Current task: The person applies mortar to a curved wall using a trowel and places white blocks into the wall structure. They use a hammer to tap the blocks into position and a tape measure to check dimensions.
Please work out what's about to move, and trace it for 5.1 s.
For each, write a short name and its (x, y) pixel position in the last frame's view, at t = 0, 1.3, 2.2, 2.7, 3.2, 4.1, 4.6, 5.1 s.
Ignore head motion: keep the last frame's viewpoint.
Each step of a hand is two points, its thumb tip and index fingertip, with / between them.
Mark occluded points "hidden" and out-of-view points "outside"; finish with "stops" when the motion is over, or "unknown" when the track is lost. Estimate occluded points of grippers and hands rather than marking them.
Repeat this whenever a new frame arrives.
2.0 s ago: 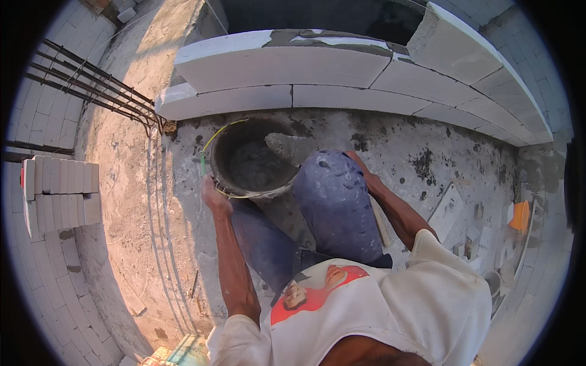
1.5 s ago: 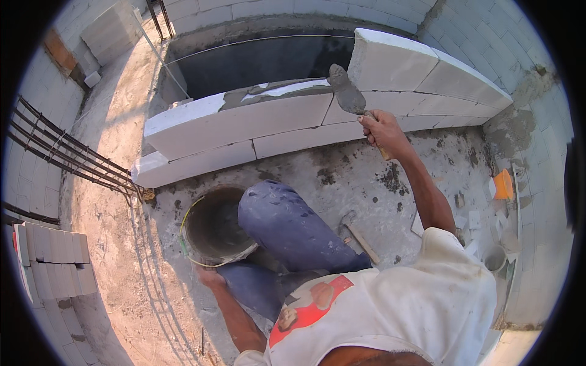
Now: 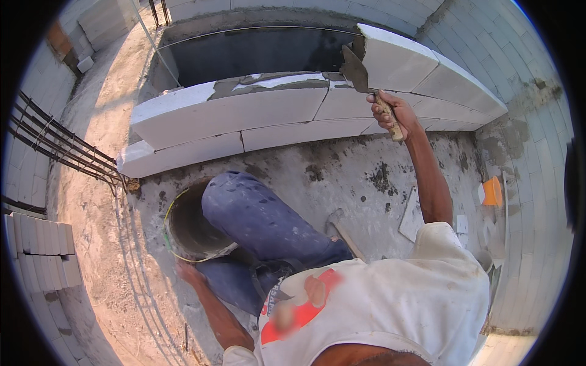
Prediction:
white concrete block: hidden outside outside outside outside outside (149, 280) (242, 91)
left hand: (178, 258)/(180, 253) outside outside outside outside outside (150, 329)/(105, 313) (239, 100)/(242, 38)
right hand: (382, 91)/(372, 100) (186, 171)/(190, 165) (206, 164)/(213, 176) (211, 172)/(215, 186) (220, 147)/(226, 160) (207, 167)/(212, 180) (222, 201)/(213, 170) (252, 127)/(251, 115)

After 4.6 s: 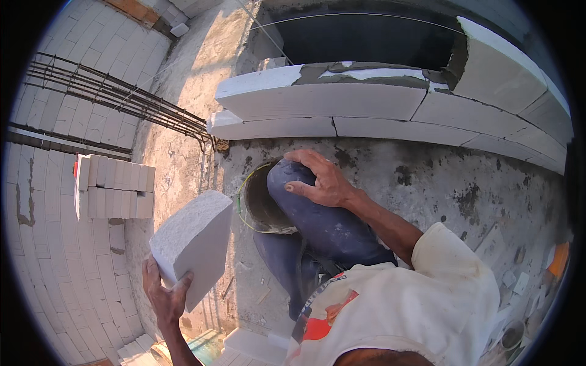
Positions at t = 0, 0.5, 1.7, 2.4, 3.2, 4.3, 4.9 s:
white concrete block: (194, 245) (339, 76) (352, 60) (376, 53) (399, 53) (401, 44) (406, 46)
claw hammer: hidden hidden hidden hidden (412, 250) (411, 181) (402, 111)
left hand: (187, 276)/(154, 252) (312, 99)/(315, 27) (309, 69)/(280, 53) (345, 43)/(329, 30) (357, 74)/(339, 45) (358, 47)/(332, 16) (362, 39)/(336, 12)
right hand: (291, 189)/(292, 156) (336, 123)/(340, 107) (383, 92)/(365, 99) (409, 82)/(389, 93) (403, 209)/(414, 209) (409, 193)/(416, 187) (414, 125)/(418, 111)

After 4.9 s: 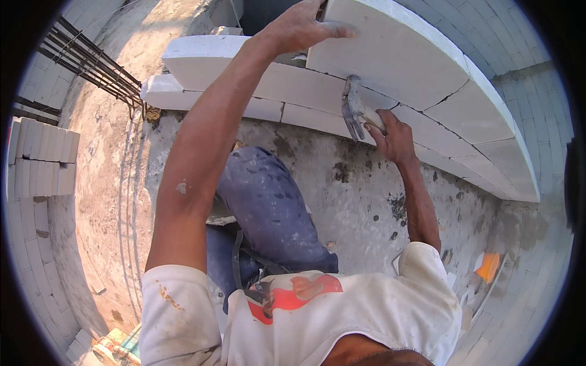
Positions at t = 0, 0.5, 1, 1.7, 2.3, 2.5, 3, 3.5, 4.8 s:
claw hammer: (364, 113) (365, 117) (380, 116) (497, 38) (497, 51) (490, 59) (491, 66) (494, 67) outside
left hand: (354, 32)/outside (346, 38)/(331, 1) (341, 38)/(330, 3) (343, 34)/outside (352, 36)/outside (351, 36)/outside (350, 33)/outside (329, 156)/(293, 125) (380, 41)/(344, 67)
right hand: (368, 128)/(376, 116) (364, 129)/(375, 116) (376, 129)/(389, 117) (492, 36)/(492, 17) (491, 49)/(487, 32) (493, 68)/(494, 50) (490, 79)/(492, 61) (486, 96)/(480, 51) outside

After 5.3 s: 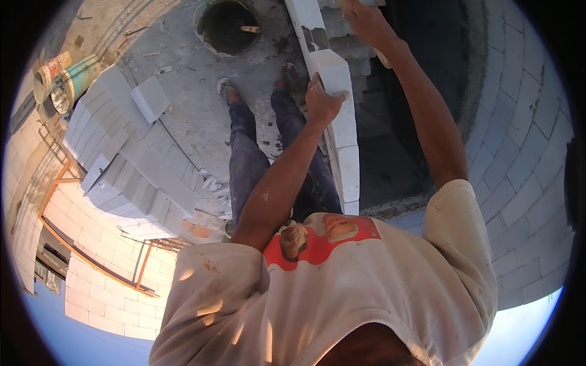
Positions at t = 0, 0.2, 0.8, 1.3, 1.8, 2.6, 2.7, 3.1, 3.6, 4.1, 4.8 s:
claw hammer: (364, 27) (335, 35) (373, 57) (332, 41) (334, 41) (364, 86) (358, 117) (349, 129) (349, 138) stops
left hand: (346, 94)/(322, 74) (345, 92)/(321, 73) (344, 92)/(322, 75) (344, 91)/(320, 77) (346, 94)/(325, 79) (330, 104)/(309, 87) (284, 113)/(272, 99) (206, 160)/(201, 158) (197, 152)/(193, 149) (150, 143)/(152, 138) (292, 194)/(287, 185)
right hand: (343, 21)/(333, 2) (349, 41)/(340, 35) (337, 28)/(326, 11) (327, 39)/(326, 35) (347, 47)/(330, 35) (353, 107)/(365, 95) (348, 136)/(359, 126) (344, 144)/(357, 132) (326, 164)/(336, 157) (239, 205)/(246, 198) (227, 225)/(223, 216)

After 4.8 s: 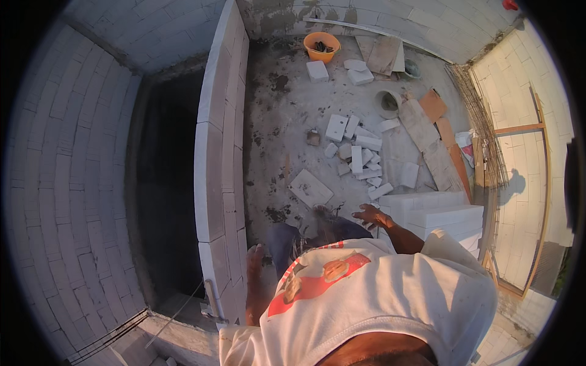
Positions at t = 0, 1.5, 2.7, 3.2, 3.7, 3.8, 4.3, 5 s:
yellow and black tape measure: hidden hidden (323, 54) (316, 34) (264, 57) (262, 62) (285, 97) (257, 209)
left hand: (261, 246)/(265, 250) (278, 129)/(276, 139) (305, 105)/(304, 115) (284, 80)/(284, 86) (257, 56)/(266, 62) (255, 59)/(265, 64) (289, 101)/(293, 104) (328, 293)/(328, 287)
right hand: (354, 216)/(360, 209) (327, 59)/(328, 59) (323, 56)/(328, 49) (314, 34)/(321, 35) (265, 57)/(265, 59) (263, 60)/(265, 62) (294, 92)/(281, 103) (261, 186)/(257, 202)

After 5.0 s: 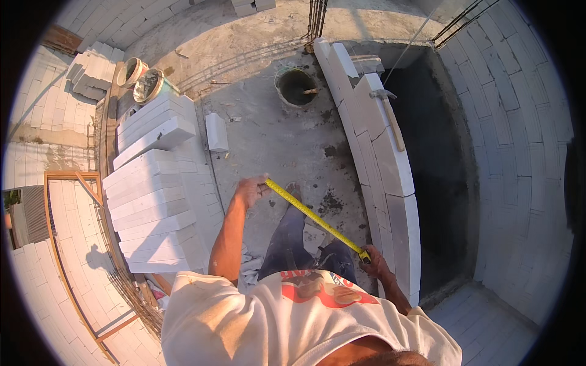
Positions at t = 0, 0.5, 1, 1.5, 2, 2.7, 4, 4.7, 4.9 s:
yellow and black tape measure: (365, 257) (353, 184) (324, 116) (318, 101) (335, 90) (337, 92) (343, 84) (350, 87) (353, 97)
left hand: (266, 173)/(268, 177) (265, 114)/(260, 113) (244, 66)/(233, 74) (263, 41)/(264, 41) (326, 56)/(331, 56) (333, 54)/(335, 56) (337, 41)/(339, 43) (342, 44)/(344, 45) (342, 42)/(341, 43)
right hand: (361, 265)/(363, 247) (347, 188)/(355, 177) (317, 115)/(324, 114) (315, 103)/(325, 99) (333, 102)/(342, 96) (339, 105)/(346, 98) (348, 98)/(355, 88) (354, 96)/(361, 87) (360, 110)/(366, 99)

